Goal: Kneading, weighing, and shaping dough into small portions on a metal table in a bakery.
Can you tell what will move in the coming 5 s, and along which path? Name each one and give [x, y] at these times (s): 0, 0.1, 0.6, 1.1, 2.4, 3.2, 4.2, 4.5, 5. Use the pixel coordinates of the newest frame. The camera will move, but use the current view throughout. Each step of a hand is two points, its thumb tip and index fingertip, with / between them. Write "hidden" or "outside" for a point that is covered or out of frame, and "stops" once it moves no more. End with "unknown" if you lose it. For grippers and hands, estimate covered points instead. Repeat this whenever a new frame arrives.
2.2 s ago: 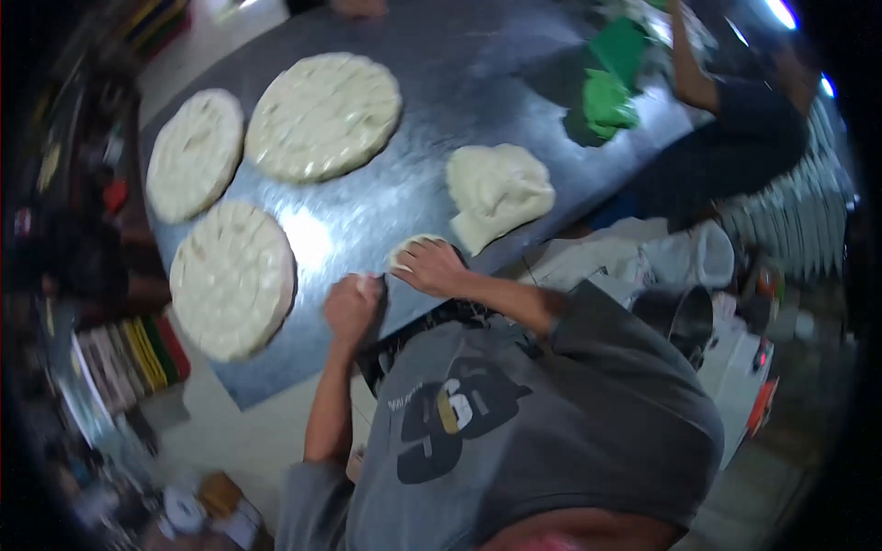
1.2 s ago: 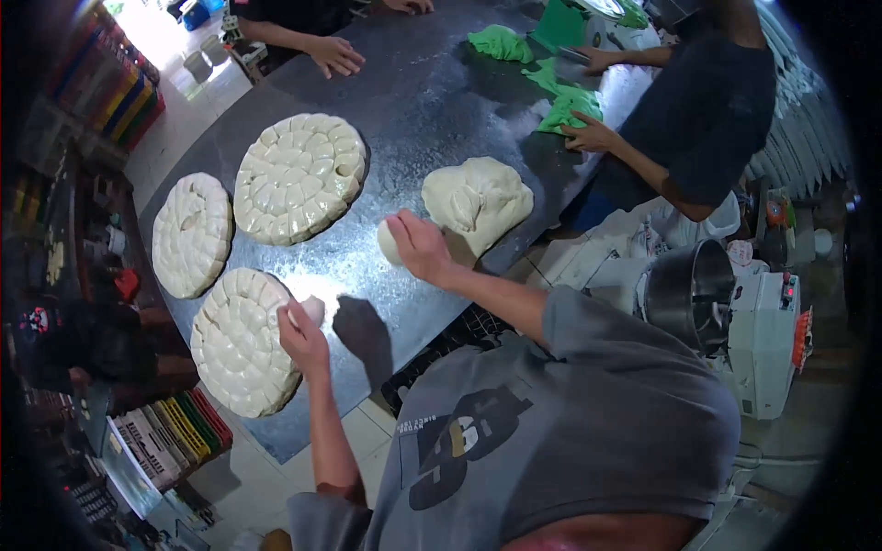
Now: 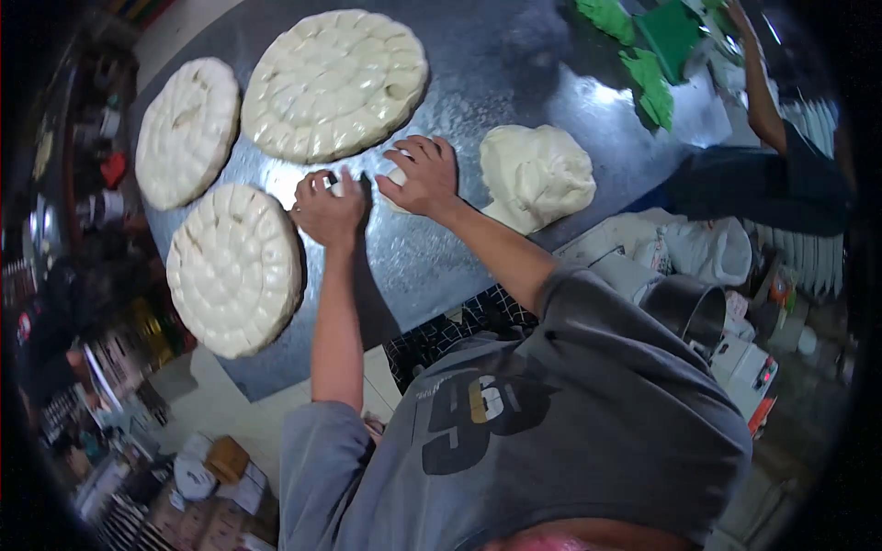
large lump of white dough: [536, 176] [536, 176] [536, 176] [536, 176] [558, 211] [559, 70] stops
small white dough portion: [335, 193] [363, 219] [338, 179] [360, 192] [380, 201] [380, 201] [493, 69] stops
small white dough portion: [401, 186] [408, 209] [397, 163] [395, 180] [426, 180] [426, 180] [504, 100] stops
left hand: [350, 181]/[330, 182] [375, 213]/[343, 205] [358, 174]/[319, 164] [313, 192]/[337, 168] [617, 194]/[566, 165] [329, 236]/[307, 251] [318, 309]/[311, 293] [355, 261]/[361, 253] [344, 213]/[346, 210]
right hand: [385, 188]/[390, 165] [395, 220]/[399, 187] [385, 169]/[395, 140] [418, 141]/[396, 147] [584, 187]/[542, 198] [542, 212]/[531, 190] [500, 121]/[526, 74] [536, 203]/[544, 170] [411, 141]/[421, 138]

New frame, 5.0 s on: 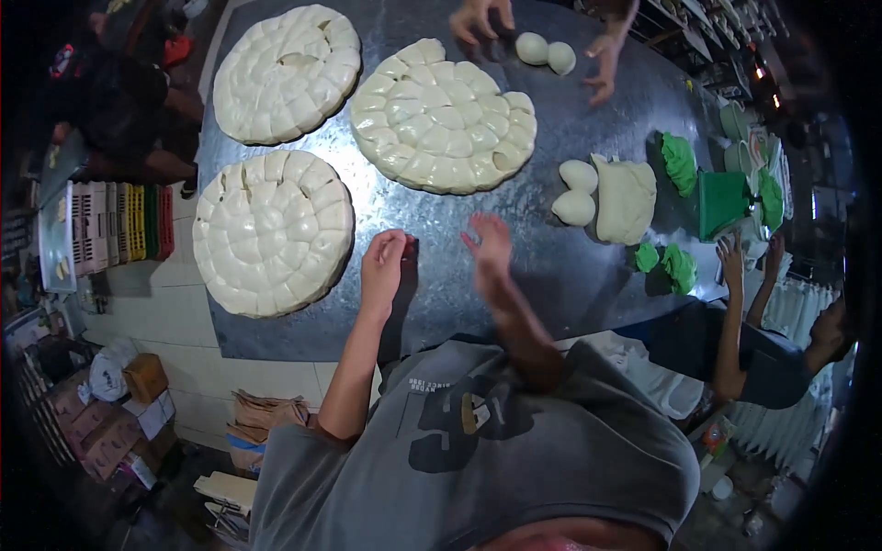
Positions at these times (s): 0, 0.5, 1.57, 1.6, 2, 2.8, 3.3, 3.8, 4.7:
small white dough portion: hidden hidden [413, 262] [413, 254] [429, 295] [418, 315] [410, 311] [412, 329] [396, 237]
small white dough portion: hidden [480, 210] [486, 245] [483, 240] [488, 266] [479, 292] [502, 271] [491, 307] [476, 244]
left hand: [407, 239]/[407, 236] [443, 176]/[414, 179] [426, 261]/[412, 252] [425, 250]/[411, 245] [458, 277]/[433, 281] [447, 304]/[425, 304] [422, 282]/[409, 282] [406, 298]/[397, 310] [403, 228]/[390, 223]
right hand: [488, 205]/[493, 204] [476, 223]/[485, 213] [474, 253]/[486, 244] [474, 242]/[486, 237] [467, 267]/[478, 263] [459, 305]/[472, 293] [494, 274]/[501, 269] [485, 305]/[488, 300] [463, 250]/[470, 238]

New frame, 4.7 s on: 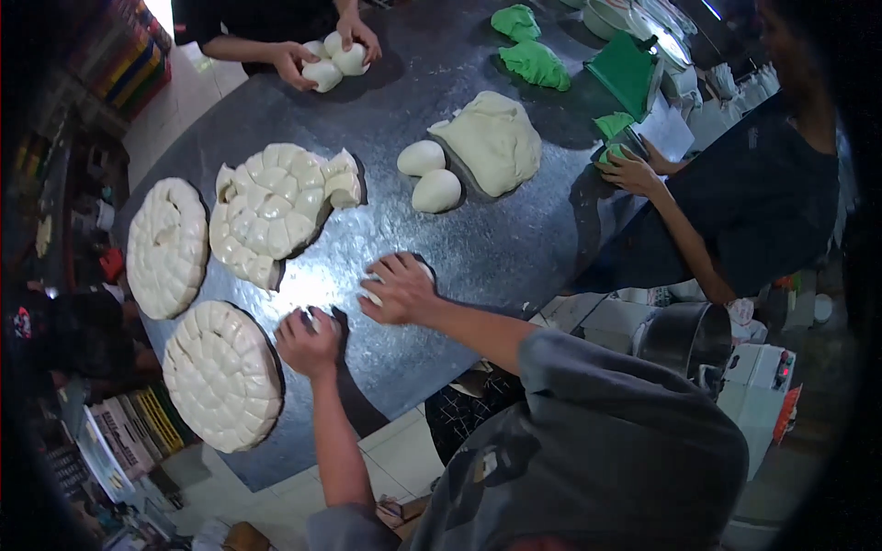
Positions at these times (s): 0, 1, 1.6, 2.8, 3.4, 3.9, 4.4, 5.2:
small white dough portion: [309, 326] [292, 281] [345, 297] hidden [357, 314] stops
small white dough portion: [390, 287] [336, 234] [375, 262] [392, 290] stops
small white dough portion: hidden hidden hidden [335, 395] [340, 382] [311, 340] [362, 398] [333, 379]
small white dough portion: hidden hidden hidden [246, 308] [488, 319] [453, 261] [484, 322] [461, 288]
left hand: [312, 316]/[300, 317] [299, 270]/[291, 272] [301, 313]/[329, 282] [363, 423]/[340, 411] [361, 383]/[327, 366] [321, 327]/[317, 344] [381, 393]/[353, 390] [314, 350]/[306, 351]
right hand: [367, 302]/[369, 287] [322, 252]/[326, 231] [392, 236]/[373, 240] [257, 322]/[238, 314] [488, 344]/[504, 312] [436, 255]/[453, 258] [457, 337]/[470, 309] [465, 242]/[474, 235]

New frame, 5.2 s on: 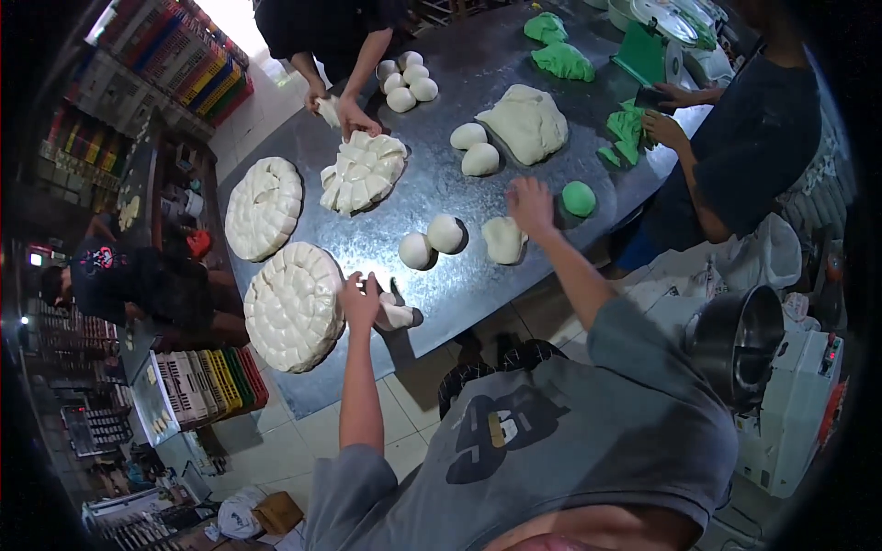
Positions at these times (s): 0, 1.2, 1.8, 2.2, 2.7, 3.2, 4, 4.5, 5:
small white dough portion: [390, 311] [404, 319] [399, 298] [379, 289] [391, 273] [426, 305] [425, 268] stops
small white dough portion: [503, 240] [496, 239] [491, 231] [510, 230] [487, 214] [492, 264] [461, 249] stops
small white dough portion: hidden hidden hidden hidden hidden hidden [330, 190] [293, 283] [379, 312]
small white dough portion: hidden hidden hidden hidden hidden hidden hidden [353, 200] [362, 326]
left hand: [378, 283]/[371, 287] [408, 302]/[392, 296] [414, 296]/[386, 295] [381, 277]/[362, 275] [409, 277]/[380, 262] [444, 301]/[411, 285] [345, 203]/[322, 188] [288, 294]/[275, 289] [404, 332]/[376, 313]
right hand: [504, 201]/[514, 196] [495, 229]/[503, 227] [491, 248]/[501, 226] [502, 236]/[512, 213] [479, 225]/[489, 195] [483, 279]/[487, 252] [412, 195]/[418, 181] [348, 202]/[365, 194] [395, 333]/[390, 318]

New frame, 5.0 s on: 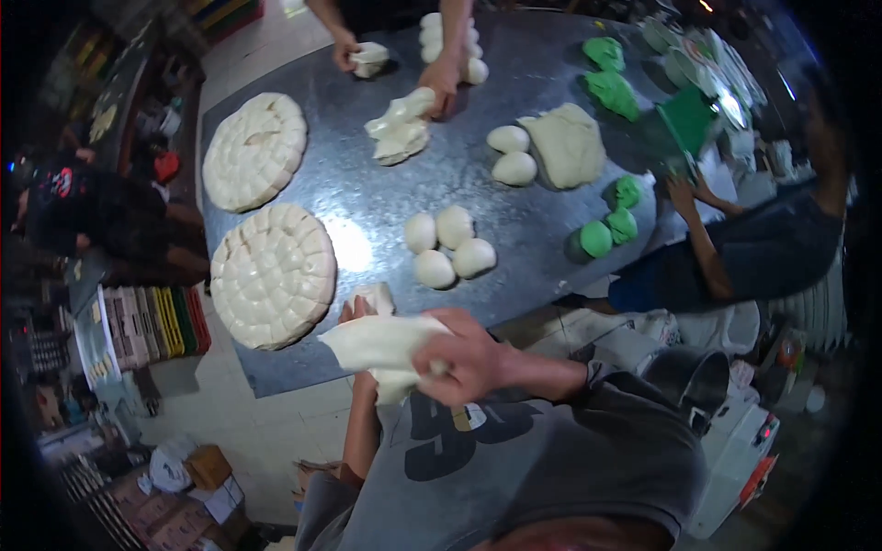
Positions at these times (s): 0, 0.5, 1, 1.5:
small white dough portion: [369, 302] [367, 279] [374, 265] [401, 328]
small white dough portion: [389, 349] [532, 258] [519, 217] [531, 280]
left hand: [393, 328]/[365, 302] [379, 272]/[362, 257] [371, 249]/[367, 267] [423, 331]/[398, 318]
right hand: [424, 362]/[426, 347] [519, 273]/[543, 254] [513, 205]/[519, 211] [514, 285]/[528, 272]

